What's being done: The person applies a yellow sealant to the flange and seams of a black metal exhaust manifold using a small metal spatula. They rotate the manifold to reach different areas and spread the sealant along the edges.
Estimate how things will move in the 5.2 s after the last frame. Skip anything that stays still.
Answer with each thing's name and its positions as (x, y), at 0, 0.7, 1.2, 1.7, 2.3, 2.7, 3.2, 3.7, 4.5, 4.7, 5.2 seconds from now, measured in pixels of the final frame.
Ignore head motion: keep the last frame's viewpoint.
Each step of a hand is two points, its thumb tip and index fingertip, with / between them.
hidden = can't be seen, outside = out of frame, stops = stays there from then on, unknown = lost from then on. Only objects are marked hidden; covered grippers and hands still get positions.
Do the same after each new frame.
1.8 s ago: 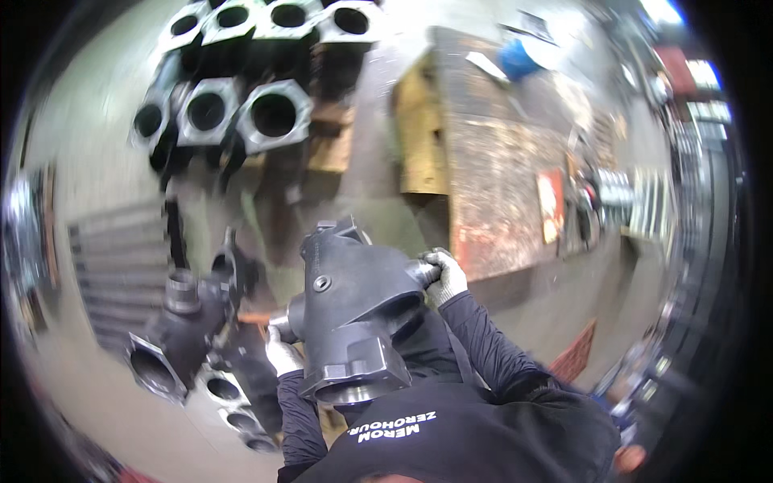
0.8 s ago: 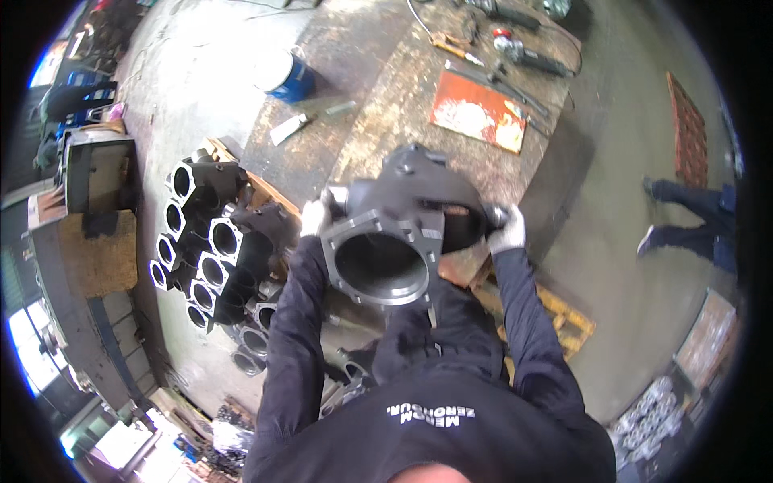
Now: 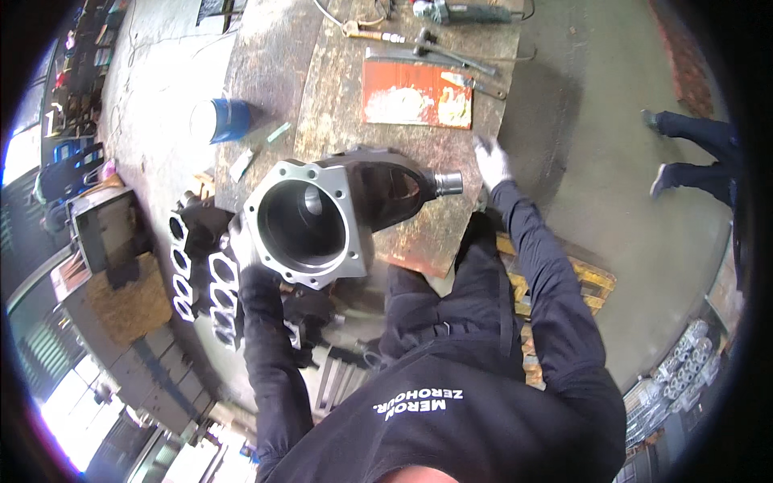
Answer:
black metal manifold housing: (350, 205) (362, 192) (357, 197) (341, 224) (332, 225) (335, 225) (328, 225) (330, 220) (318, 215) stops
small metal spatula: (476, 86) (468, 94) (498, 166) (469, 237) (440, 231) (465, 146) (462, 145) (402, 173) (361, 187) (369, 194) (388, 191)
left hand: (248, 215)/(250, 212) (354, 229)/(342, 238) (354, 222)/(348, 234) (338, 283)/(322, 284) (306, 283)/(292, 268) (293, 279)/(278, 270) (286, 281)/(268, 266) (300, 273)/(280, 259) (286, 266)/(266, 254) (283, 267)/(262, 253) (266, 262)/(258, 258)
right hand: (472, 141)/(478, 136) (487, 113)/(491, 99) (484, 179)/(478, 179) (432, 260)/(433, 257) (424, 253)/(427, 258) (466, 165)/(467, 149) (464, 160)/(461, 149) (417, 198)/(407, 188) (374, 221)/(362, 201) (378, 224)/(366, 205) (398, 224)/(389, 205)

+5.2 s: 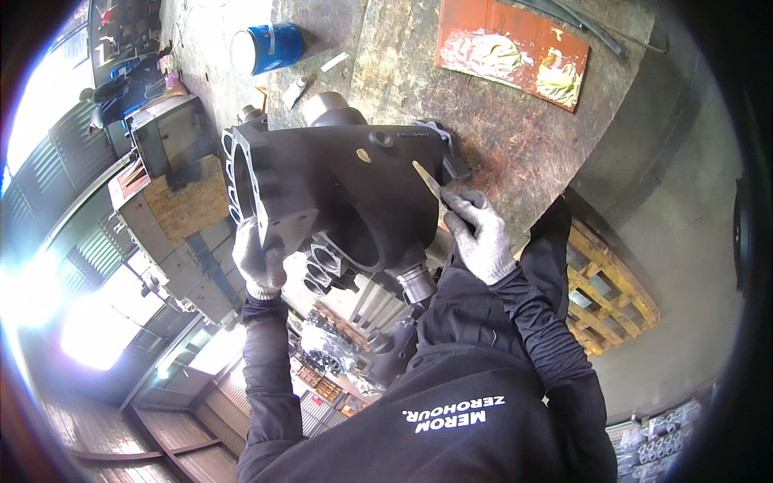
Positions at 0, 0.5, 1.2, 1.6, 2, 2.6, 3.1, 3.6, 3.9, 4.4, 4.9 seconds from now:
black metal manifold housing: (344, 187) (341, 182) (341, 180) (340, 181) (342, 181) (343, 181) (342, 180) (342, 180) (342, 185) (344, 209) (347, 213)
small metal spatula: (436, 190) (431, 205) (406, 195) (457, 204) (437, 217) (438, 228) (432, 230) (441, 219) (487, 198) (456, 127) (472, 142)
left hand: (274, 245)/(272, 231) (262, 233)/(260, 216) (264, 228)/(261, 216) (260, 231)/(257, 206) (255, 228)/(256, 208) (256, 229)/(257, 208) (256, 225)/(255, 209) (258, 227)/(253, 201) (261, 236)/(260, 222) (292, 280)/(287, 253) (291, 275)/(289, 253)
right hand: (448, 218)/(443, 191) (444, 233)/(439, 208) (422, 222)/(410, 196) (463, 230)/(460, 206) (446, 242)/(442, 218) (455, 229)/(438, 234) (451, 231)/(436, 236) (457, 225)/(447, 226) (464, 212)/(471, 208) (438, 145)/(452, 138) (449, 155)/(460, 149)

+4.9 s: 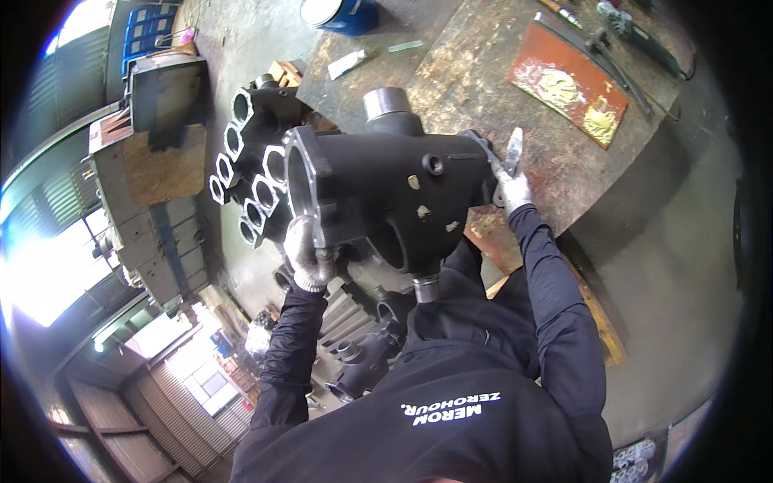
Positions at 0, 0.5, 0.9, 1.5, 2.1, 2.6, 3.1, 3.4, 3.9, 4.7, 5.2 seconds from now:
black metal manifold housing: (393, 191) (402, 202) (420, 212) (497, 215) (432, 186) (409, 158) (410, 163) (408, 166) (398, 165) (403, 160) (409, 158)
small metal spatula: (513, 157) (421, 37) (388, 79) (604, 175) (548, 236) (563, 230) (579, 212) (594, 178) (597, 156) (573, 155) (522, 198)
left hand: (328, 241)/(321, 217) (365, 269)/(346, 250) (417, 290)/(400, 266) (426, 266)/(437, 256) (404, 238)/(392, 211) (324, 150)/(330, 148) (317, 125)/(315, 143) (307, 122)/(301, 143) (289, 136)/(286, 138) (295, 126)/(297, 137) (310, 113)/(315, 111)
right hand: (492, 163)/(498, 161) (411, 68)/(422, 57) (394, 111)/(407, 104) (571, 175)/(581, 167) (504, 230)/(510, 242) (529, 224)/(532, 232) (567, 216)/(570, 219) (591, 190)/(596, 183) (593, 168)/(598, 158) (577, 159)/(574, 150) (517, 217)/(518, 202)

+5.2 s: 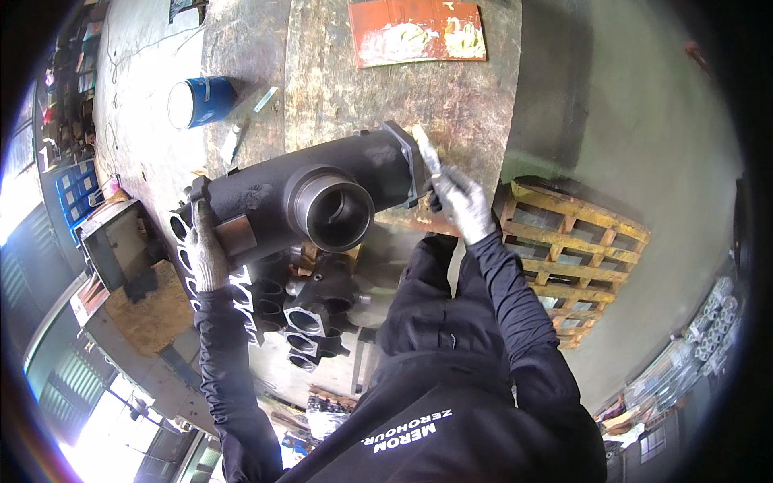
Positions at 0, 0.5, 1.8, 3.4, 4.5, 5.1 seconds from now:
small metal spatula: (431, 161) (405, 179) (400, 174) (411, 180) (408, 170) (388, 180)
right hand: (438, 180)/(431, 166) (415, 204)/(412, 181) (399, 200)/(397, 170) (412, 206)/(413, 178) (412, 195)/(412, 171) (389, 208)/(389, 178)

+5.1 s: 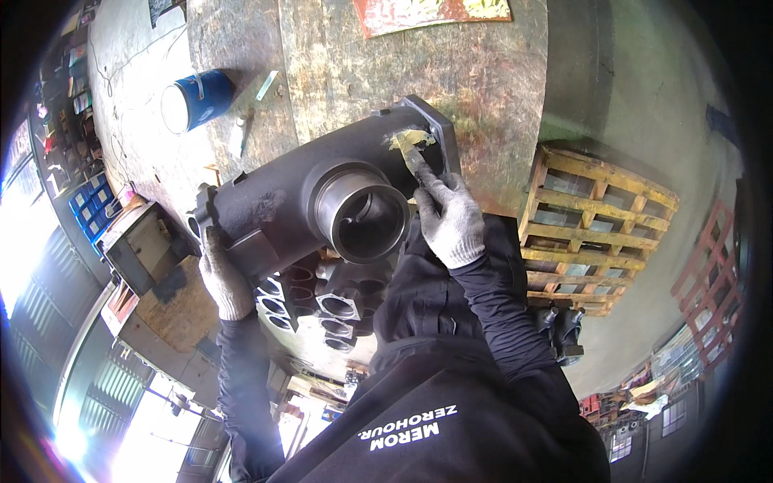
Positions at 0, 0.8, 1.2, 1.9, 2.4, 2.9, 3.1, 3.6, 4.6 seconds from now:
black metal manifold housing: (326, 187) (326, 186) (326, 187) (327, 188) (329, 193) (328, 198) (329, 198) (325, 191) (294, 201)
small metal spatula: (418, 165) (439, 183) (434, 174) (427, 171) (493, 124) (517, 26) (513, 41) (514, 54) (305, 163)
left hand: (207, 230)/(218, 213) (205, 232)/(220, 217) (206, 233)/(222, 218) (213, 232)/(228, 222) (217, 241)/(239, 253) (210, 252)/(234, 253) (213, 255)/(233, 254) (226, 239)/(244, 251) (215, 232)/(246, 239)
right hand: (421, 197)/(418, 163) (442, 212)/(442, 182) (435, 202)/(435, 170) (432, 203)/(430, 166) (498, 138)/(490, 112) (521, 45)/(519, 29) (523, 57)/(521, 44) (518, 52)/(507, 50) (328, 136)/(299, 158)

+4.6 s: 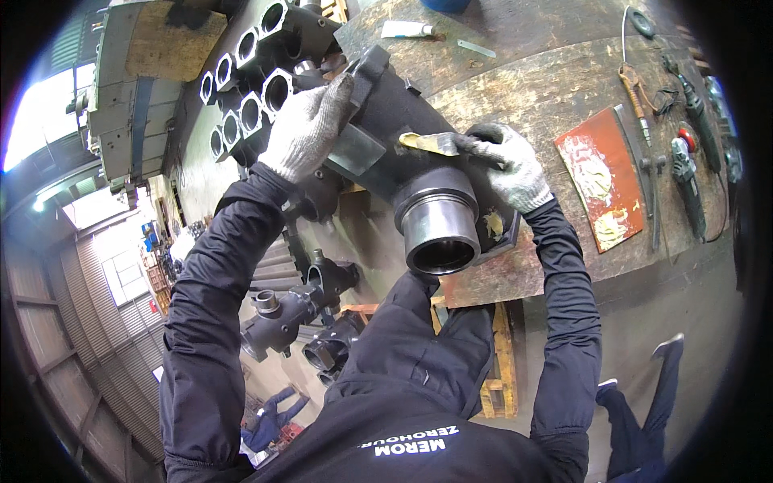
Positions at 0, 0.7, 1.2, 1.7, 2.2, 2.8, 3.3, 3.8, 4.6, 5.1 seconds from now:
small metal spatula: (447, 144) (424, 129) (441, 135) (449, 142) (453, 146) (455, 152) (427, 117) (433, 133) (436, 126) (458, 145)
left hand: (347, 83)/(341, 111) (346, 86)/(339, 112) (342, 84)/(334, 111) (334, 87)/(330, 113) (334, 82)/(326, 119) (344, 86)/(336, 108) (348, 95)/(339, 91) (335, 92)/(336, 88) (338, 82)/(331, 111) (332, 83)/(331, 103)
right hand: (478, 157)/(453, 140) (468, 137)/(438, 119) (475, 154)/(453, 131) (475, 157)/(452, 138) (481, 163)/(458, 142) (492, 166)/(466, 148) (466, 122)/(436, 112) (467, 143)/(444, 123) (468, 143)/(449, 121) (484, 162)/(466, 140)

